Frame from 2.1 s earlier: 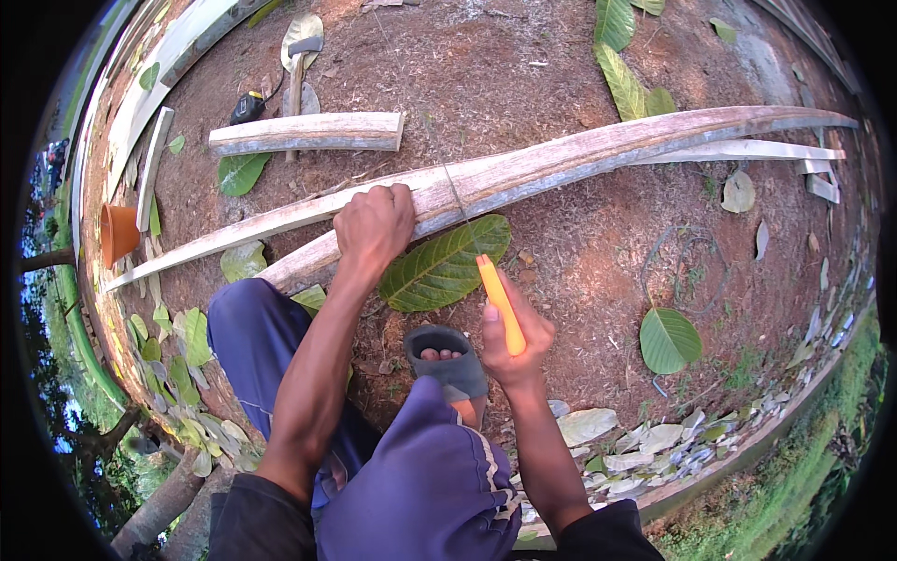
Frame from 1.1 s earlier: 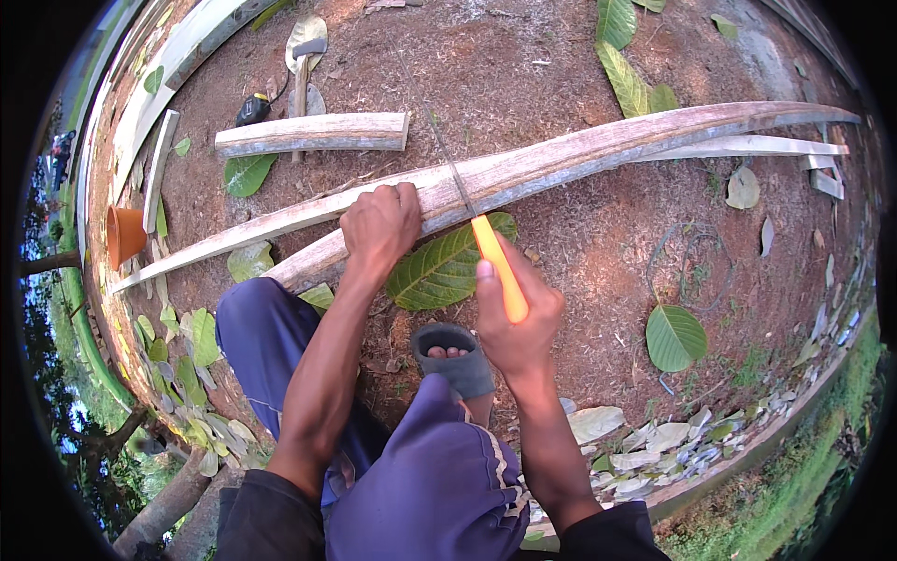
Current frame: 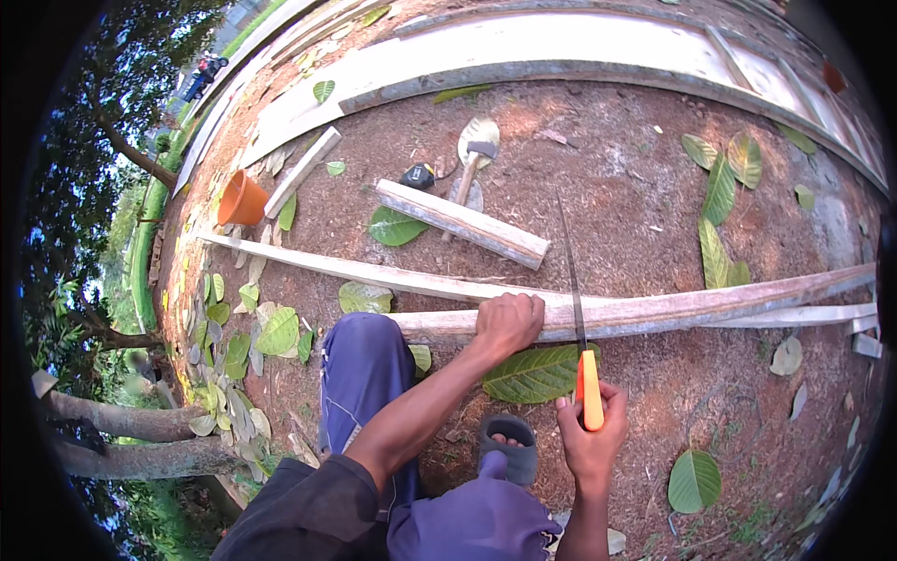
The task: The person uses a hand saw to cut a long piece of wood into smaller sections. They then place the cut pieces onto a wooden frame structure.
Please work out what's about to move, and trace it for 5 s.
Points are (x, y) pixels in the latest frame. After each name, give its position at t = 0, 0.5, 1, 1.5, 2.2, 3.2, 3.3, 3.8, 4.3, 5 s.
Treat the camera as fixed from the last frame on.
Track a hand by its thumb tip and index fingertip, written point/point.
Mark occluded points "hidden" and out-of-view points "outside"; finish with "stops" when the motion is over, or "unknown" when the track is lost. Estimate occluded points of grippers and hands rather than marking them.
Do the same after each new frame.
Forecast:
hand saw with orange-yellow handle: (584, 352) (586, 365) (588, 357) (577, 482) (567, 507) (579, 422) (572, 493) (577, 455) (580, 423) (571, 479)
right hand: (564, 399)/(587, 386) (567, 409)/(576, 411) (568, 406)/(575, 415) (556, 517)/(563, 524) (553, 531)/(558, 529) (564, 458)/(566, 460) (558, 521)/(562, 516) (564, 487)/(567, 482) (567, 458)/(568, 459) (557, 504)/(563, 501)

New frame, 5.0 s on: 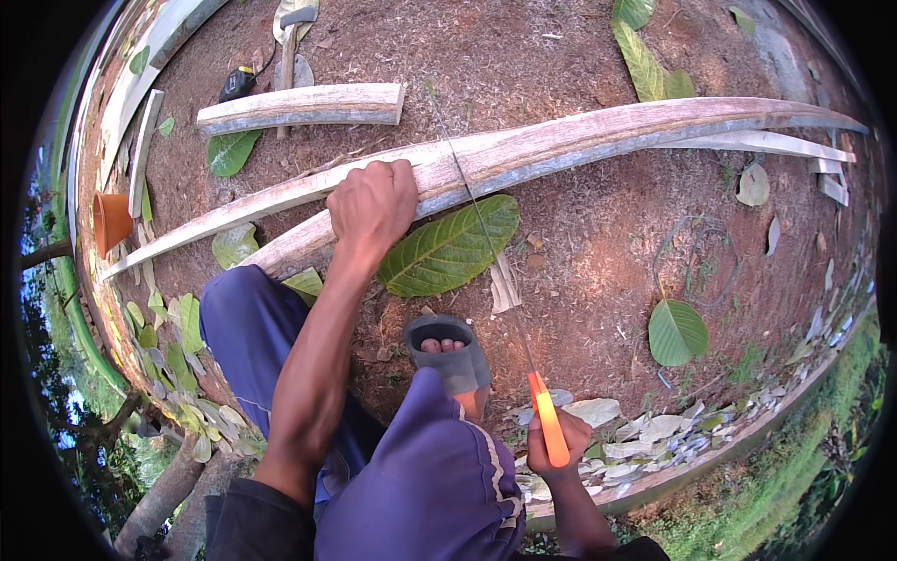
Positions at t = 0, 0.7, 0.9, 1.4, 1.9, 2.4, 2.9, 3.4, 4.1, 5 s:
hand saw with orange-yellow handle: (534, 373) (487, 204) (526, 332) (518, 298) (501, 283) (505, 280) (490, 257) (483, 248) (514, 362) (514, 302)
long thick weathered wooden beam: (552, 143) (563, 137) (565, 140) (561, 141) (580, 139) (586, 140) (569, 139) (562, 136) (562, 140) (572, 140)
right hand: (528, 408)/(533, 403) (498, 298)/(501, 303) (522, 381)/(522, 381) (513, 354)/(519, 352) (496, 336)/(504, 331) (499, 335)/(504, 328) (490, 317)/(501, 319) (486, 312)/(494, 307) (507, 394)/(512, 378) (509, 353)/(517, 357)

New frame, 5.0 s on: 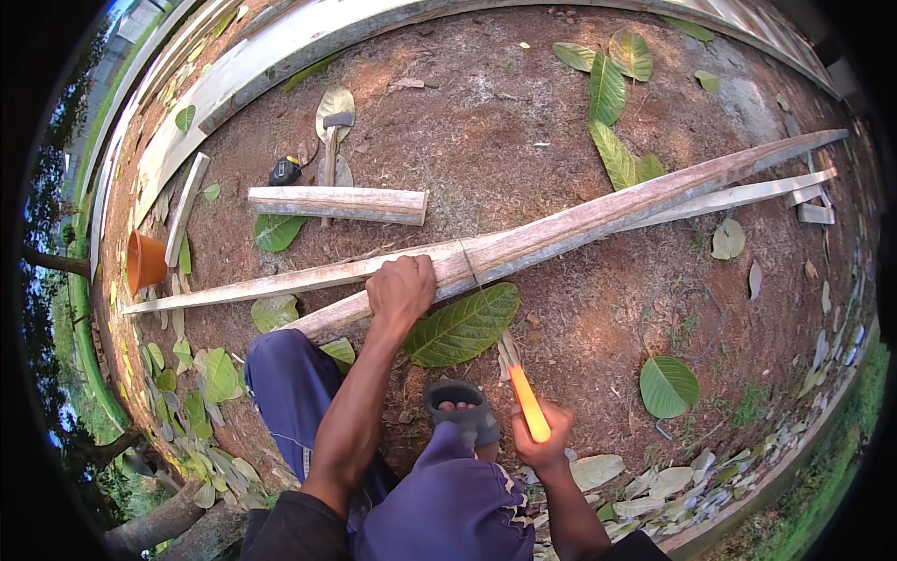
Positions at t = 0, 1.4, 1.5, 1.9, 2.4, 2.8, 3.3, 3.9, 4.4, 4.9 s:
hand saw with orange-yellow handle: (513, 367) (474, 267) (497, 335) (478, 277) (481, 285) (504, 344) (515, 372) (472, 268) (485, 308) (486, 316)
right hand: (511, 408)/(518, 411) (485, 331)/(491, 339) (500, 382)/(505, 385) (487, 342)/(497, 351) (493, 352)/(500, 359) (510, 393)/(514, 395) (516, 413)/(518, 415) (485, 339)/(493, 351) (495, 368)/(502, 375) (497, 379)/(500, 379)

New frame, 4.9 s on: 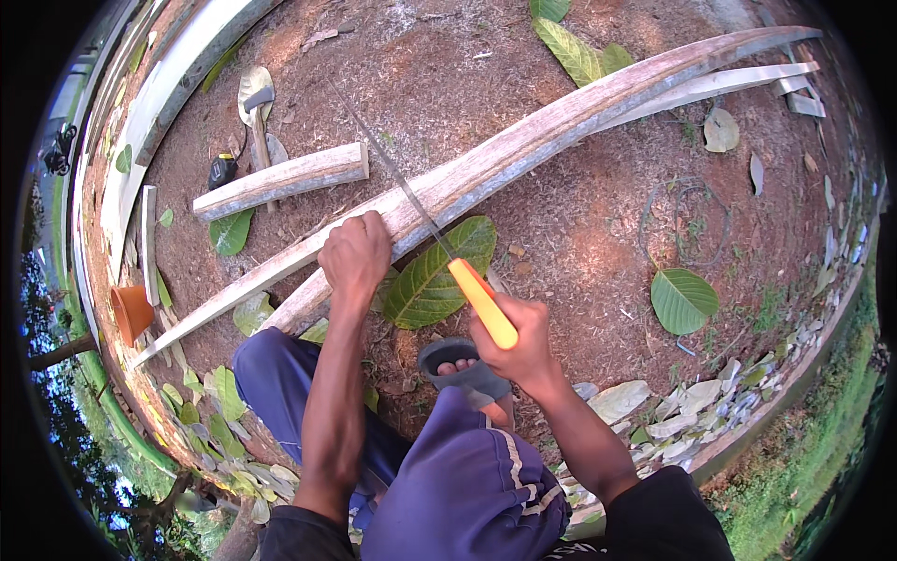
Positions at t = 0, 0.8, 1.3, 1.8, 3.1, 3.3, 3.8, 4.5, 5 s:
hand saw with orange-yellow handle: (455, 262) (533, 369) (523, 350) (525, 341) (478, 279) (508, 328) (494, 313) (525, 369) (519, 365)
long thick weathered wooden beam: (500, 156) (493, 162) (499, 155) (507, 154) (509, 159) (500, 160) (497, 155) (479, 159) (482, 158)
right hand: (484, 331)/(488, 330) (538, 407)/(538, 400) (528, 387)/(529, 383) (527, 378)/(531, 375) (507, 351)/(513, 353) (516, 364)/(521, 362) (507, 356)/(511, 357) (526, 406)/(528, 394) (525, 397)/(527, 392)

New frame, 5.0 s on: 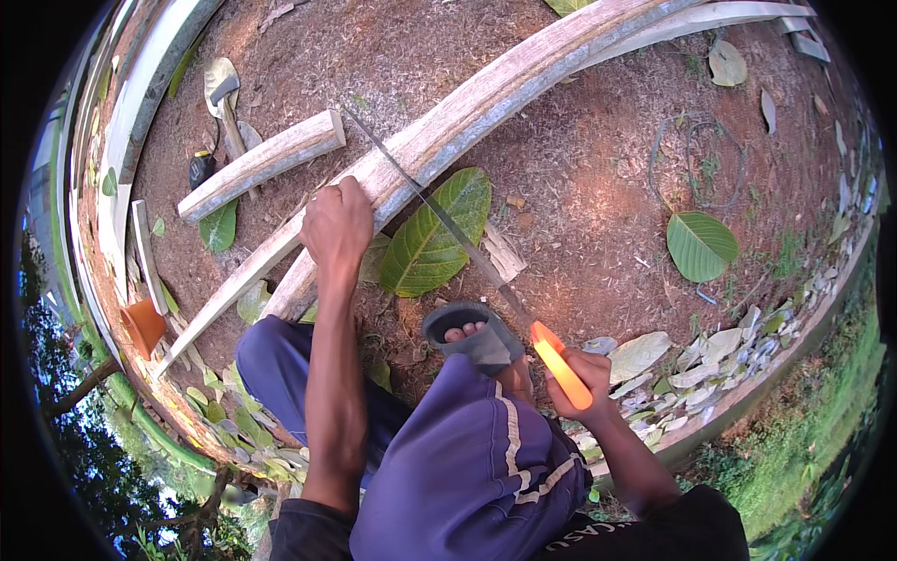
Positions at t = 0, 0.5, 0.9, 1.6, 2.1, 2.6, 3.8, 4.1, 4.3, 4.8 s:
hand saw with orange-yellow handle: (534, 327) (546, 322) (548, 312) (505, 257) (504, 257) (527, 285) (451, 190) (558, 333) (447, 187) (464, 207)
long thick weathered wooden beam: (479, 104) (502, 99) (503, 98) (505, 98) (503, 101) (503, 101) (505, 96) stops
left hand: (349, 179)/(350, 206) (359, 175)/(362, 202) stops
right hand: (542, 362)/(544, 357) (548, 360)/(554, 356) (553, 357)/(558, 355) (513, 307)/(520, 310) (516, 310)/(522, 312) (533, 333)/(538, 334) (478, 268)/(492, 272) (558, 374)/(561, 369) (481, 261)/(492, 264) (488, 270)/(499, 278)

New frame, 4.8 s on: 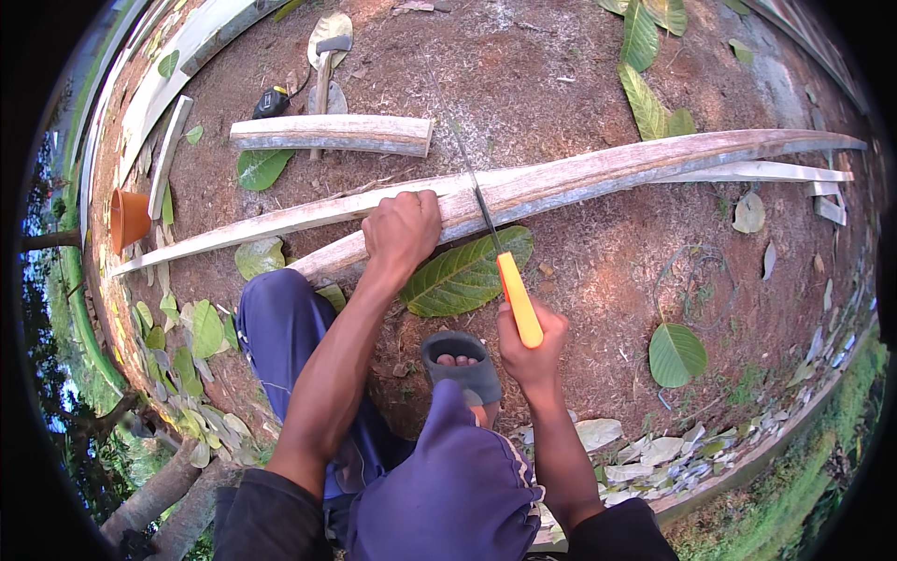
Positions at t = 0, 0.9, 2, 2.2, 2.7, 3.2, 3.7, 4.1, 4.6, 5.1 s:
hand saw with orange-yellow handle: (503, 257) (511, 276) (508, 265) (539, 375) (536, 380) (535, 382) (520, 374) (472, 234) (507, 310) (536, 383)
long thick weathered wooden beam: (569, 178) (573, 163) (564, 150) (560, 154) (561, 152) (554, 151) (536, 144) (543, 142) (543, 129) (560, 144)
left hand: (426, 194)/(415, 218) (420, 176)/(402, 206) (447, 217)/(404, 191) (444, 221)/(403, 196) (442, 217)/(400, 196) (435, 221)/(397, 197) (433, 217)/(389, 195) (431, 211)/(391, 190) (432, 197)/(390, 172) (438, 214)/(399, 192)
right hand: (505, 315)/(511, 325) (512, 327)/(514, 331) (511, 326)/(513, 329) (530, 409)/(532, 407) (529, 407)/(529, 405) (532, 414)/(530, 412) (514, 417)/(521, 414) (471, 309)/(486, 307) (505, 364)/(515, 366) (532, 425)/(536, 425)

